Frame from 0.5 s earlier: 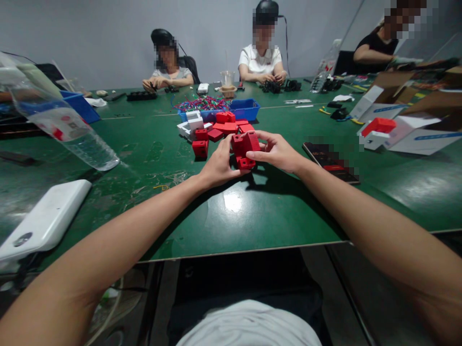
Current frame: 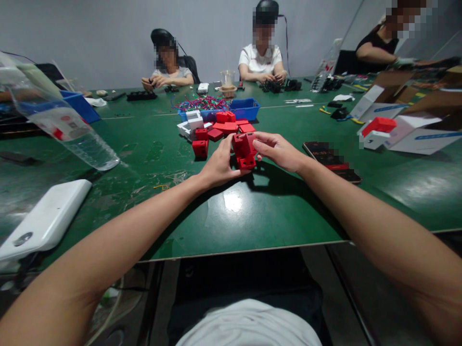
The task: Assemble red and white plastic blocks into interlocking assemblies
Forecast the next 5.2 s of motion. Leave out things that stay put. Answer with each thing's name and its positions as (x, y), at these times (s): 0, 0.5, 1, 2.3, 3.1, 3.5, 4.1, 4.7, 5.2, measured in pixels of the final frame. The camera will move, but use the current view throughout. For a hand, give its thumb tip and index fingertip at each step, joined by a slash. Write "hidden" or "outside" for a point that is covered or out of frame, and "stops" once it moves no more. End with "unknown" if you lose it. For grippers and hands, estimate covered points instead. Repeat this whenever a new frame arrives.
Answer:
right hand: (251, 145)/(239, 141) (249, 148)/(238, 140) (251, 145)/(239, 143) (250, 143)/(242, 134) (247, 143)/(241, 133) (245, 147)/(241, 131) (246, 148)/(239, 136) (250, 145)/(242, 134) (246, 148)/(237, 138)

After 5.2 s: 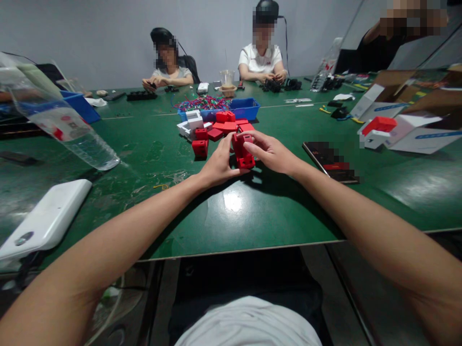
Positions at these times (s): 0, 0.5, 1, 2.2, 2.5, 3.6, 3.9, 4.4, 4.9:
flat red plastic piece: (248, 144) (248, 145) (250, 147) (254, 148) (255, 148) (257, 145) (260, 140) stops
right hand: (245, 147)/(237, 138) (247, 144)/(240, 132) (245, 142)/(248, 151) (249, 141)/(249, 148) (248, 140)/(246, 148) (252, 137)/(248, 143) (255, 135)/(253, 138) (251, 146)/(253, 142) (251, 148)/(257, 141)

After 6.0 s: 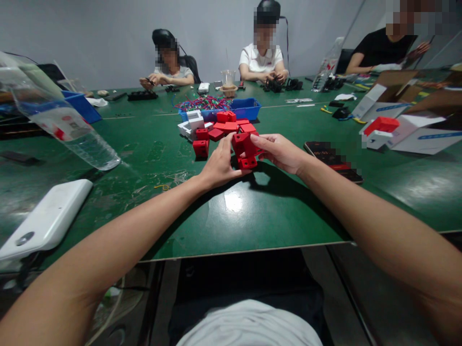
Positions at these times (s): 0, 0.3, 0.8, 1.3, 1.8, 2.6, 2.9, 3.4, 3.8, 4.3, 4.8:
right hand: (250, 136)/(244, 148) (249, 138)/(245, 149) (246, 142)/(244, 149) stops

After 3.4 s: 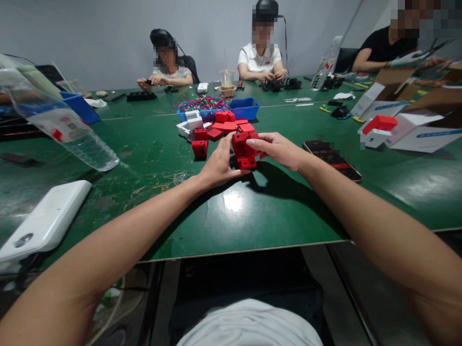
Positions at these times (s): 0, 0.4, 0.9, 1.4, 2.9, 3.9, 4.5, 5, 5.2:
left hand: (249, 173)/(240, 132) (249, 173)/(239, 132) (250, 173)/(240, 131) (250, 173)/(239, 132) (247, 169)/(233, 136) (252, 175)/(241, 149) (251, 175)/(239, 146) stops
right hand: (245, 141)/(240, 147) (244, 142)/(242, 149) (243, 142)/(244, 152) (243, 141)/(245, 154) (251, 151)/(255, 156) (250, 149)/(247, 133) (234, 139)/(223, 124) (227, 142)/(214, 135) (229, 142)/(221, 137)

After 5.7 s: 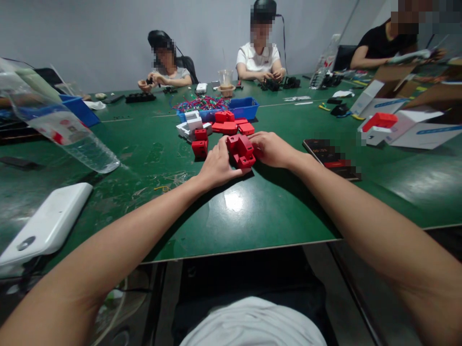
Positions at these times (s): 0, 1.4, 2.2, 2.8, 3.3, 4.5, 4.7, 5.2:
flat red plastic piece: (256, 149) (262, 145) (265, 143) (263, 144) (258, 148) (262, 143) stops
right hand: (253, 153)/(247, 156) (260, 131)/(254, 140) (260, 155)/(260, 142) (258, 156)/(257, 143) (258, 150)/(257, 138) (253, 149)/(260, 142) (253, 151)/(260, 142) (257, 155)/(258, 142)

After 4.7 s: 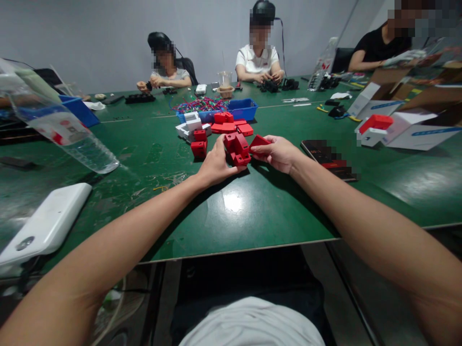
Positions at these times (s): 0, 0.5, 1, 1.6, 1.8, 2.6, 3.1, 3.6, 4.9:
right hand: (251, 151)/(258, 143) (255, 156)/(256, 143) (252, 142)/(256, 141) (253, 146)/(256, 139) (254, 141)/(257, 139) (252, 150)/(257, 138) (255, 154)/(257, 141) (257, 154)/(257, 140) (256, 144)/(256, 138)

